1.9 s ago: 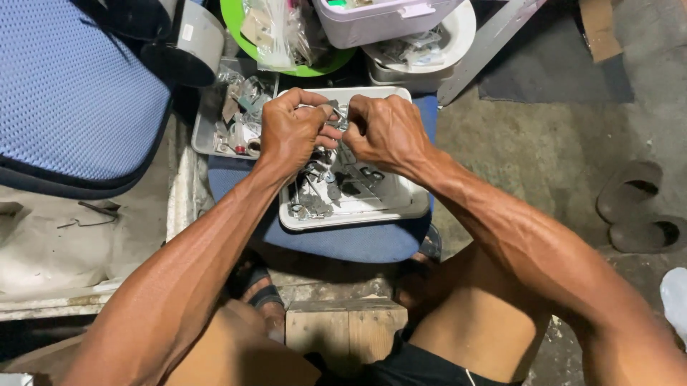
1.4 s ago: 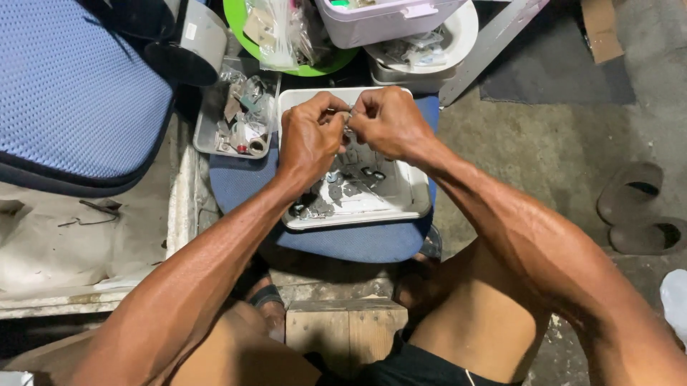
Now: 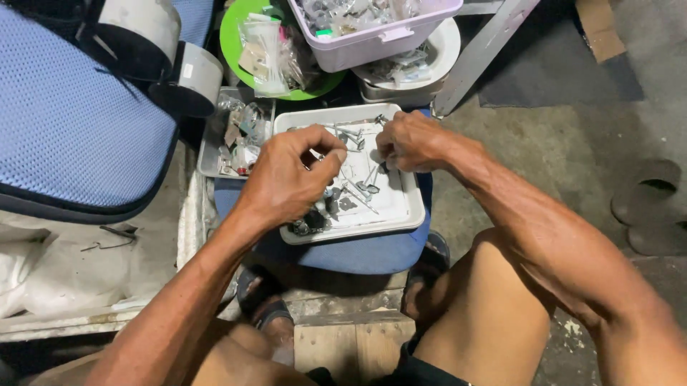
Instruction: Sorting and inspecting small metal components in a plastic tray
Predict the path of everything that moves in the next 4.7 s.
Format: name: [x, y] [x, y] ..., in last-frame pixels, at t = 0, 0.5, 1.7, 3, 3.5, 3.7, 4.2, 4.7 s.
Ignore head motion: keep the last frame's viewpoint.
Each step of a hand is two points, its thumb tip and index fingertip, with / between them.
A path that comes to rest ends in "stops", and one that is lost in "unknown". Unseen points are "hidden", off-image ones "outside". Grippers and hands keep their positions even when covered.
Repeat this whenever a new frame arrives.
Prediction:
small round metal component with wire leads: [383, 165] [375, 160] [352, 155] [332, 131] [327, 138] [324, 139] [319, 126] [342, 122]
left hand: [335, 155]/[347, 151] [321, 171]/[324, 174] [316, 140]/[316, 140] [322, 150]/[323, 144] [318, 151]/[318, 144] [316, 149]/[317, 142] [313, 129]/[313, 123] [316, 124]/[320, 121]
right hand: [388, 167]/[383, 158] [386, 175]/[382, 165] [363, 157]/[357, 156] [336, 133]/[326, 123] [332, 139]/[326, 130] [327, 141]/[327, 139] [322, 122]/[318, 123] [346, 120]/[345, 114]

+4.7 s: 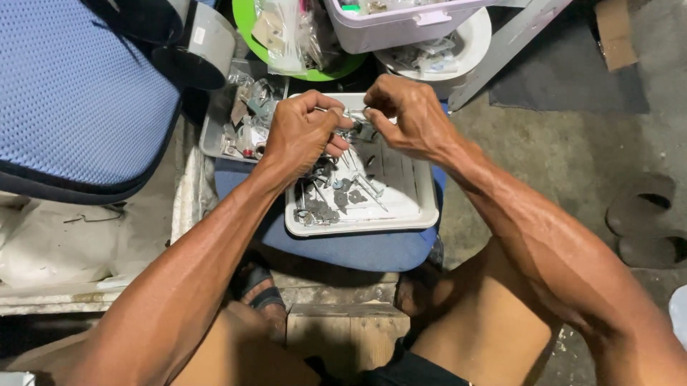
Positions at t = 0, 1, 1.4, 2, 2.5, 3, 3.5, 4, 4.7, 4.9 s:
small round metal component with wire leads: [365, 113] [379, 135] [388, 123] [390, 120] [395, 119] [399, 101] [382, 104] [369, 108] [398, 132] [405, 138]
left hand: [338, 113]/[343, 110] [337, 146]/[334, 145] [351, 137]/[336, 144] [356, 129]/[352, 123] [361, 132]/[358, 127] [359, 114]/[365, 121] [363, 117]/[371, 118] [355, 110]/[362, 108] [332, 166]/[330, 162] [329, 168]/[322, 163]
right hand: [369, 112]/[369, 105] [384, 141]/[387, 137] [396, 127]/[386, 118] [396, 122]/[388, 117] [402, 120]/[394, 116] [396, 107]/[393, 94] [382, 107]/[378, 97] [371, 110]/[364, 101] [369, 184]/[366, 182] [392, 204]/[391, 202]

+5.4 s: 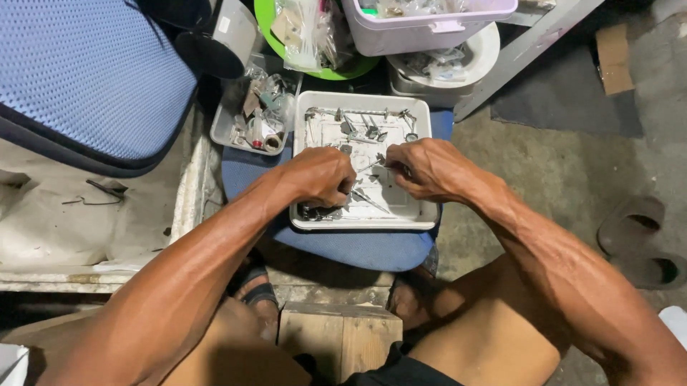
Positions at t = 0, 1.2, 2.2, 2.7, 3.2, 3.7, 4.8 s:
small silver metal component with wire leads: [381, 160] [373, 146] [376, 151] [365, 141] [384, 140] [383, 152] [383, 144]
left hand: [335, 199]/[337, 196] [367, 152]/[372, 152] [335, 181]/[337, 183] [354, 141]/[359, 145] [346, 184]/[345, 183] [354, 157]/[350, 167] [367, 135]/[370, 133]
right hand: [399, 176]/[397, 172] [377, 153]/[377, 162] [382, 153]/[380, 153] [369, 147]/[364, 134] [388, 143]/[386, 133] [387, 152]/[382, 146] [390, 147]/[384, 139]

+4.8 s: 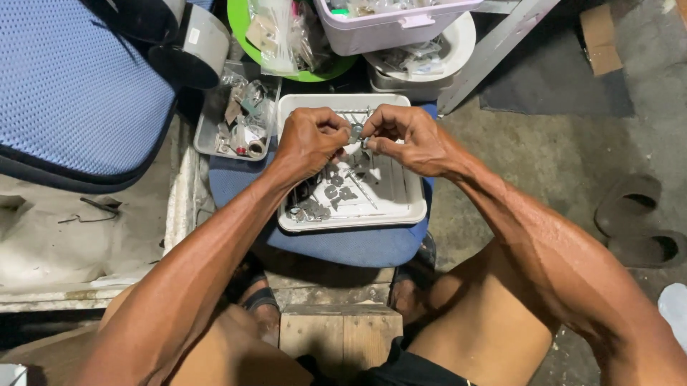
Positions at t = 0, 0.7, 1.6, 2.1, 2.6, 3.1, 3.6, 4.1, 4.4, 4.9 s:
small silver metal component with wire leads: [363, 142] [355, 139] [330, 177] [333, 151] [359, 136] [384, 144] hidden hidden hidden hidden
left hand: [346, 134]/[350, 132] [350, 138]/[352, 139] [301, 209]/[295, 208] [323, 159]/[327, 161] [338, 146]/[344, 141] [312, 181]/[311, 178] [307, 164]/[310, 156] [313, 152]/[309, 147] [337, 144]/[341, 136] [338, 146]/[344, 148]
right hand: [368, 144]/[362, 136] [359, 142]/[354, 131] [335, 178]/[329, 175] [334, 161]/[329, 154] [364, 149]/[352, 132] [375, 152]/[373, 150] [349, 160]/[343, 157] [344, 156]/[346, 145] [360, 132]/[354, 119] [365, 133]/[364, 127]

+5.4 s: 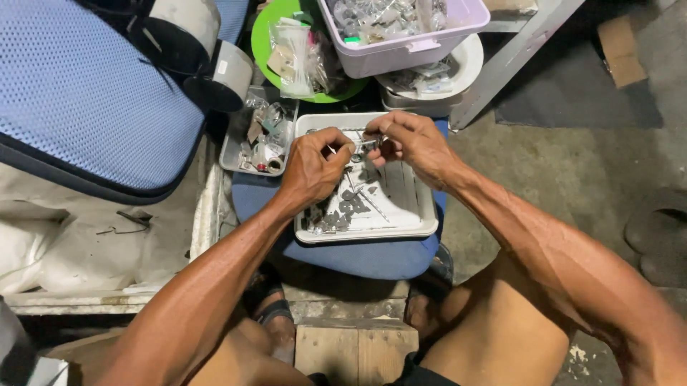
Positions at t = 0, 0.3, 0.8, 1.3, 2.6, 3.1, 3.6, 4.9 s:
small dark metal component with long leads: [370, 143] [373, 141] [354, 150] [394, 150] hidden hidden hidden hidden
thin metal pin component: hidden hidden hidden hidden [355, 174] [350, 153] [383, 136] [367, 162]
left hand: [350, 150]/[355, 153] [340, 150]/[347, 152] [355, 146]/[352, 140] [344, 168]/[341, 159] [348, 167]/[353, 164] [341, 146]/[346, 142] [344, 173]/[340, 178] [347, 193]/[347, 194]
right hand: [379, 122]/[368, 128] [375, 146]/[370, 137] [357, 152]/[355, 146] [393, 155]/[393, 152] [360, 176]/[367, 185] [354, 152]/[350, 121] [368, 134]/[372, 132] [372, 162]/[367, 158]

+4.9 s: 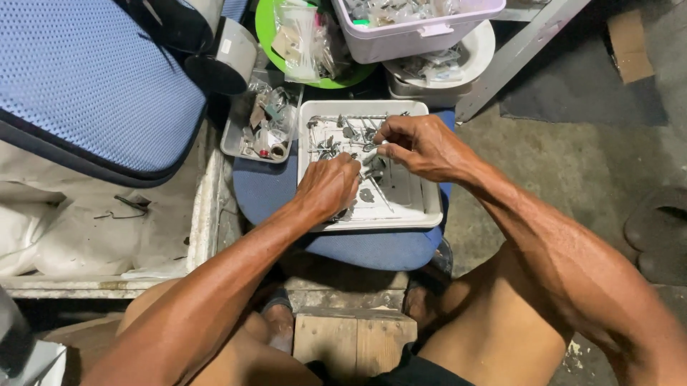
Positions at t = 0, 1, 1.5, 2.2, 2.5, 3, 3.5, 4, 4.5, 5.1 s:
thin metal pin component: [377, 149] [380, 148] [383, 150] [378, 150] [371, 150] [375, 150] [368, 150] [373, 146] [372, 147] [378, 126]
left hand: [352, 181]/[353, 182] [334, 161]/[340, 162] [342, 171]/[350, 166] [352, 153]/[353, 143] [355, 155]/[360, 145] [336, 174]/[339, 172] [343, 146]/[339, 150] [358, 148]/[351, 149] [358, 145]/[354, 146] [360, 132]/[368, 128]
right hand: [382, 149]/[378, 145] [384, 148]/[383, 147] [386, 151]/[385, 150] [380, 150]/[374, 147] [375, 151]/[371, 150] [383, 150]/[378, 149] [375, 152]/[370, 147] [377, 146]/[372, 141] [377, 149]/[372, 142] [382, 128]/[388, 122]

